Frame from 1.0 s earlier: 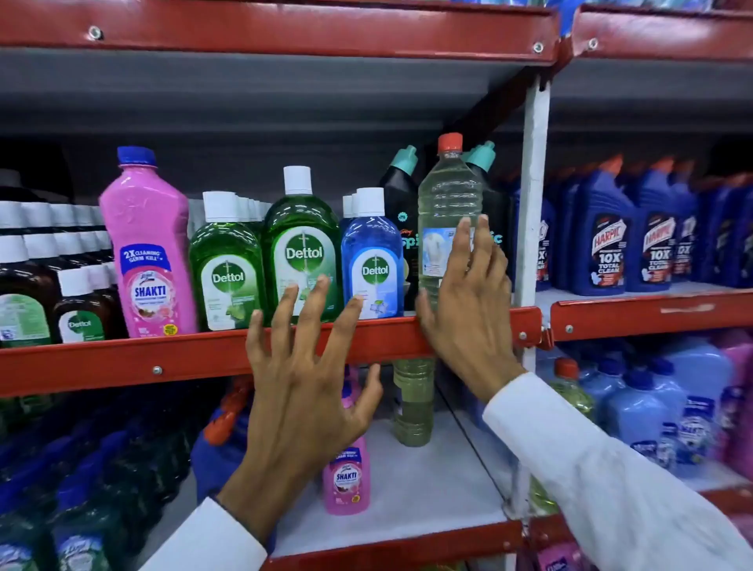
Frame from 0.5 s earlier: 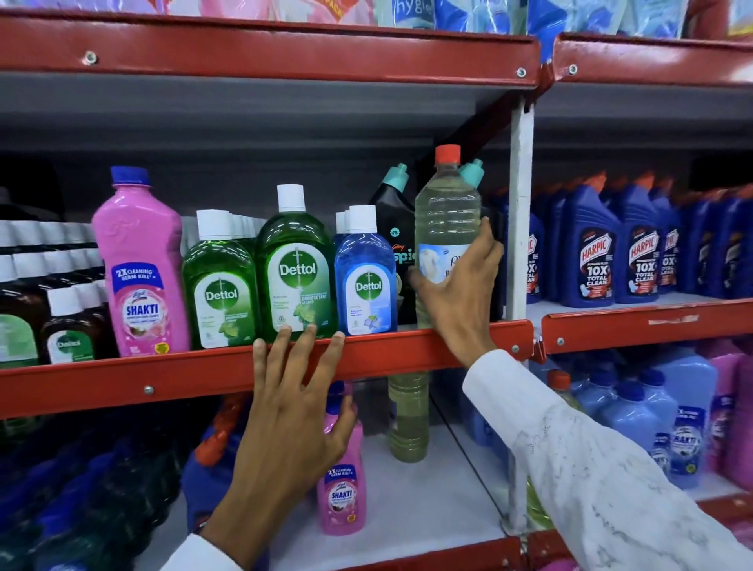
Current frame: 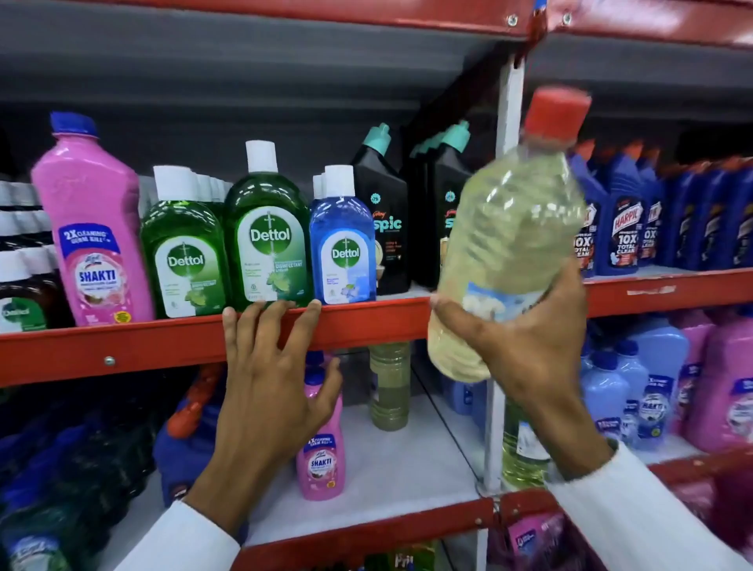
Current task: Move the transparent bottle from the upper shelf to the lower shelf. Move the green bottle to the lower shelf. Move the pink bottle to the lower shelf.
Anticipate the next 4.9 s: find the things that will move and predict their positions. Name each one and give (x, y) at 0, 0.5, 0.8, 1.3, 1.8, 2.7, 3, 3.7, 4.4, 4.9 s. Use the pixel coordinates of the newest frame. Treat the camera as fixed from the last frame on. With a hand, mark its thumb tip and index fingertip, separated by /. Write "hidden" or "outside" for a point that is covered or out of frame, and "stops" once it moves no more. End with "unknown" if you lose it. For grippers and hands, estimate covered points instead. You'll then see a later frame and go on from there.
pale transparent bottle with red cap: (508, 245) (434, 420) (408, 401) (400, 398) stops
yellow-green clear bottle with red cap: (524, 438) (524, 438) (524, 438) (524, 438) (534, 402) (559, 404) (460, 415) (421, 421) (422, 414) (422, 414)
left hand: (332, 362)/(311, 308) (321, 355)/(309, 306) (317, 351)/(308, 306) (326, 353)/(308, 305) (329, 353)/(301, 306) (330, 350)/(306, 306) (330, 352)/(307, 304) (325, 354)/(307, 305) (216, 377)/(189, 325) (166, 388)/(133, 331)
right hand: (435, 293)/(515, 235) (392, 444)/(445, 401) (378, 421)/(417, 391) (372, 417)/(419, 375) (514, 445)/(557, 415) (503, 429)/(569, 394) (420, 456)/(465, 410) (391, 449)/(434, 410) (279, 344)/(300, 272) (25, 230)/(55, 119)

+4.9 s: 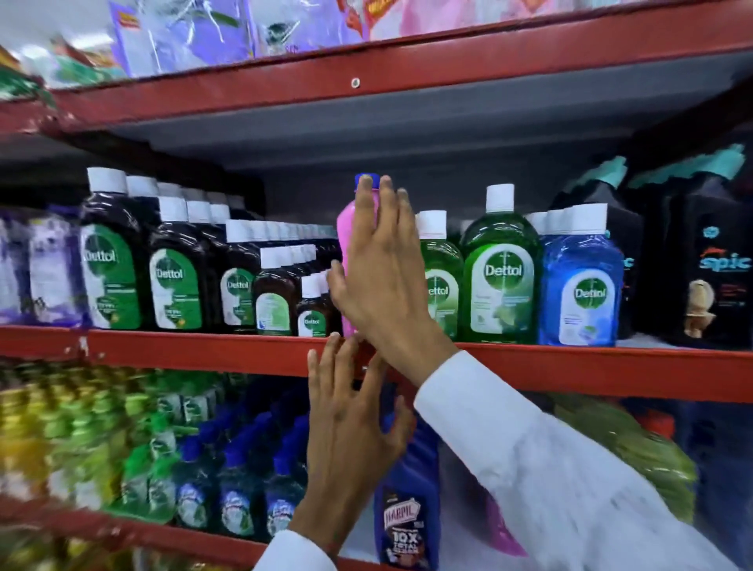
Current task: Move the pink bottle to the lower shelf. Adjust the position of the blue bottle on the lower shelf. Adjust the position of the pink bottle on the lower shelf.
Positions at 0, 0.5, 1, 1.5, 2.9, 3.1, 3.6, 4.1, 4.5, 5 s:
pink Shakti bottle with blue cap: (352, 241) (354, 234) (501, 397) (520, 486) (522, 505) stops
blue Harpic bottle with orange cap: (407, 506) (407, 506) (407, 506) (407, 506) (408, 488) stops
left hand: (405, 401)/(386, 347) (404, 402)/(391, 343) (411, 392)/(384, 337) (403, 388)/(381, 335) (397, 552)/(385, 514) (396, 550)/(384, 514) (423, 556)/outside (512, 564)/(496, 532) (520, 565)/(488, 541) outside
right hand: (336, 262)/(371, 181) (330, 218)/(351, 129) (458, 378)/(533, 266) (496, 468)/(541, 410) (428, 557)/(428, 521) (430, 554)/(430, 521) outside outside/(539, 552) outside/(542, 551) outside/(704, 549)

